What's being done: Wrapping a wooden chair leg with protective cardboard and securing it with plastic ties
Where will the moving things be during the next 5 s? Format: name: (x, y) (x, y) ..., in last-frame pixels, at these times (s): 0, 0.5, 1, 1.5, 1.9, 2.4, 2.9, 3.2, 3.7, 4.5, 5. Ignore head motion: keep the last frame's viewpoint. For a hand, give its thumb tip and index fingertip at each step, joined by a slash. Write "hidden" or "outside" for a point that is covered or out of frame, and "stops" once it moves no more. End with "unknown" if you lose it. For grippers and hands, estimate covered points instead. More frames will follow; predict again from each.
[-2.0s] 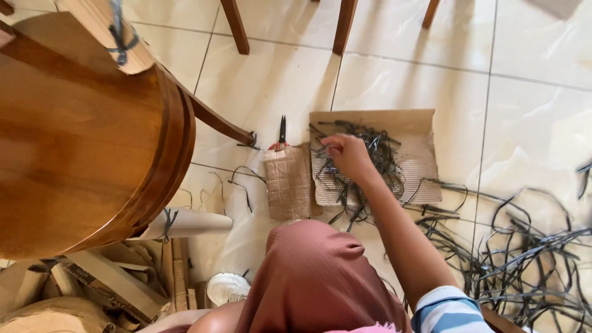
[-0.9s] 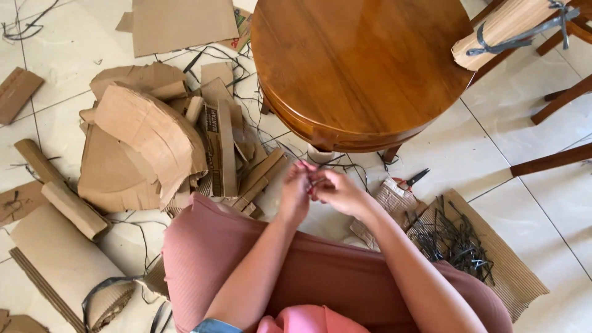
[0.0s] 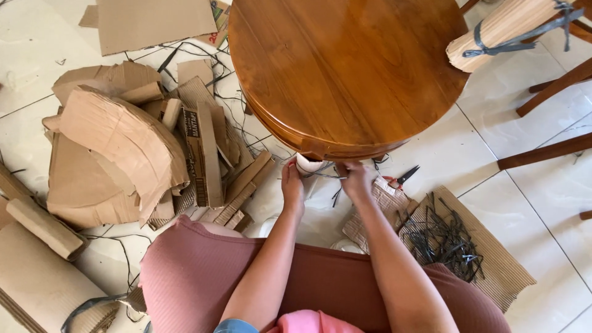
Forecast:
black plastic tie: (319, 176) (313, 186) (308, 184) (315, 188) (307, 189) (311, 188) (307, 191) (306, 193) (303, 188) (311, 189) (303, 201)
left hand: (295, 165)/(298, 159) (296, 167)/(295, 159) (285, 186)/(282, 182) (306, 184)/(310, 185) (309, 187)/(308, 183) (308, 191)/(307, 188) (306, 203)/(309, 199) (302, 202)/(306, 198) (277, 184)/(284, 189) (305, 196)/(305, 194) (304, 198)/(303, 189)
right hand: (337, 165)/(338, 163) (321, 167)/(321, 169) (320, 187)/(317, 188) (321, 196)/(318, 198) (307, 198)/(303, 202) (314, 189)/(314, 187) (309, 191)/(312, 193) (311, 193)/(308, 198) (318, 190)/(325, 199) (319, 191)/(321, 198) (300, 214)/(299, 221)

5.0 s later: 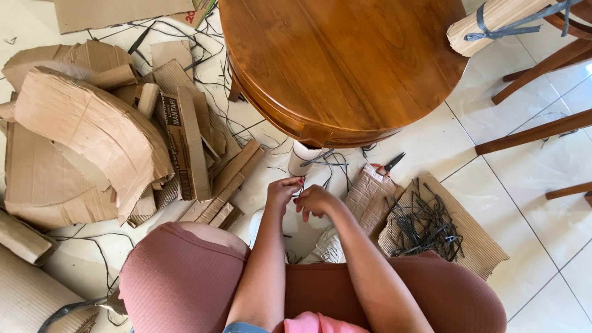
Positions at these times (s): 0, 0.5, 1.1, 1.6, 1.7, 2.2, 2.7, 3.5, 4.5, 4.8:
black plastic tie: (301, 190) (301, 186) (303, 183) (303, 183) (303, 181) (304, 181) (304, 182) (305, 177) (306, 185) (306, 185)
left hand: (300, 187)/(299, 178) (302, 183)/(298, 177) (303, 186)/(301, 179) (302, 185)/(300, 178) (301, 184)/(299, 178) (302, 185)/(300, 181) (295, 186)/(293, 181) (303, 180)/(296, 158) (266, 268)/(275, 226) outside
right hand: (298, 203)/(298, 210) (306, 189)/(307, 185) (306, 182)/(305, 177) (306, 183)/(303, 179) (307, 183)/(303, 179) (307, 183)/(309, 184) (315, 185)/(311, 186) (303, 181)/(314, 163) (434, 267)/(435, 260) (398, 259)/(406, 256)

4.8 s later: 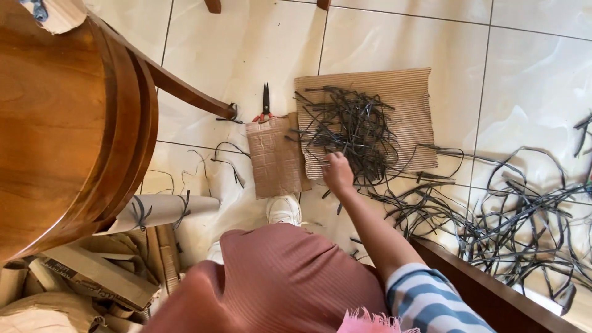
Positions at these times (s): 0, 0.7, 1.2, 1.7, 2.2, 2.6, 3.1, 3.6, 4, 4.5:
black plastic tie: (327, 157) (313, 158) (200, 145) (206, 195) (215, 205) (220, 212) (210, 215) (202, 216) (205, 219) (209, 217)
right hand: (324, 170)/(326, 162) (325, 156)/(326, 155) (207, 146)/(211, 144) (174, 180)/(182, 179) (199, 191)/(202, 190) (225, 202)/(224, 198) (218, 217)/(219, 217) (203, 216)/(196, 214) (206, 218)/(202, 218) (211, 212)/(211, 214)

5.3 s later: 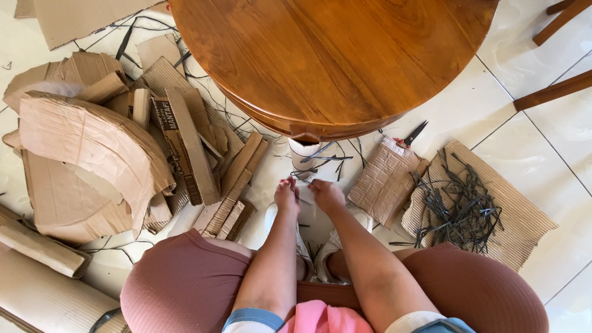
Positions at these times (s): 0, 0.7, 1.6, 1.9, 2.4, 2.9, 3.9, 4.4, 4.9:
black plastic tie: (302, 182) (308, 182) (315, 184) (314, 181) (309, 183) (307, 181) (305, 180) (307, 177) (311, 175)
left hand: (283, 182)/(288, 181) (304, 183)/(303, 187) (303, 182)/(305, 178) (302, 182)/(306, 180) (302, 181)/(301, 178) (305, 180)/(301, 184) (302, 185)/(303, 179) (300, 183)/(299, 180) (287, 179)/(288, 178)
right hand: (311, 187)/(311, 192) (323, 173)/(321, 176) (312, 196)/(314, 203) (328, 185)/(333, 183) (308, 180)/(309, 176) (305, 186)/(308, 183) (311, 180)/(313, 170) (310, 180)/(313, 171) (328, 176)/(332, 171)

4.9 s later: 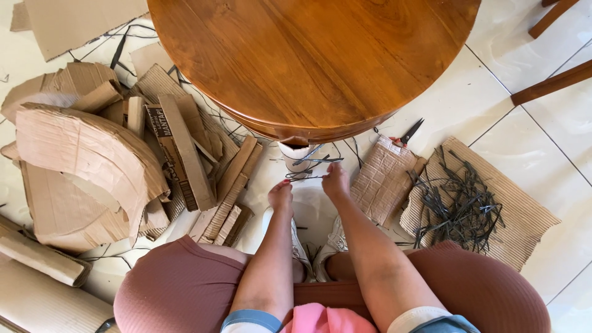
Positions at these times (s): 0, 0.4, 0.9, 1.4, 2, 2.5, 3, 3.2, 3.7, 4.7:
round wooden chair: (313, 48) (313, 48) (313, 48) (375, 28) (387, 36) (404, 36) (388, 40) (387, 40) (403, 27) (398, 26)
black plastic tie: (298, 172) (298, 172) (298, 172) (341, 194) (399, 200) (403, 198) (396, 196) (396, 194) hidden hidden
black plastic tie: (306, 179) (335, 216) (335, 216) (363, 247) hidden hidden hidden hidden hidden hidden
left hand: (285, 182)/(286, 181) (278, 164)/(273, 160) (222, 96)/(236, 98) (224, 117)/(284, 122) (300, 179)/(346, 159) (324, 181)/(359, 157) (321, 174)/(354, 155) (320, 172)/(353, 155) (302, 159)/(301, 157) (238, 86)/(248, 94)
right hand: (326, 177)/(330, 172) (335, 169)/(334, 166) (402, 137)/(390, 135) (424, 147)/(420, 137) (524, 124)/(487, 105) (571, 134)/(498, 107) (545, 133)/(492, 111) (545, 132)/(490, 109) (402, 223)/(396, 208) (417, 172)/(390, 149)

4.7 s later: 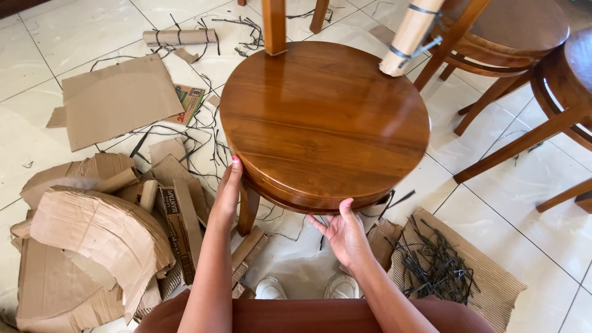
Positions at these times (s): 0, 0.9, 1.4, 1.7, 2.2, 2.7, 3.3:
round wooden chair: (324, 122) (313, 106) (315, 109) (320, 108) (308, 109) (299, 114) (303, 118)
left hand: (239, 152)/(239, 163) (279, 186)/(271, 193) (283, 185)/(267, 190) (234, 157)/(261, 152) (249, 176)/(272, 167) (252, 188)/(274, 177) (251, 187)/(272, 175)
right hand: (350, 198)/(335, 192) (396, 149)/(364, 148) (356, 172)/(358, 177) (349, 179)/(353, 175) (368, 160)/(367, 163) (371, 162)/(357, 161) (370, 174)/(343, 167)

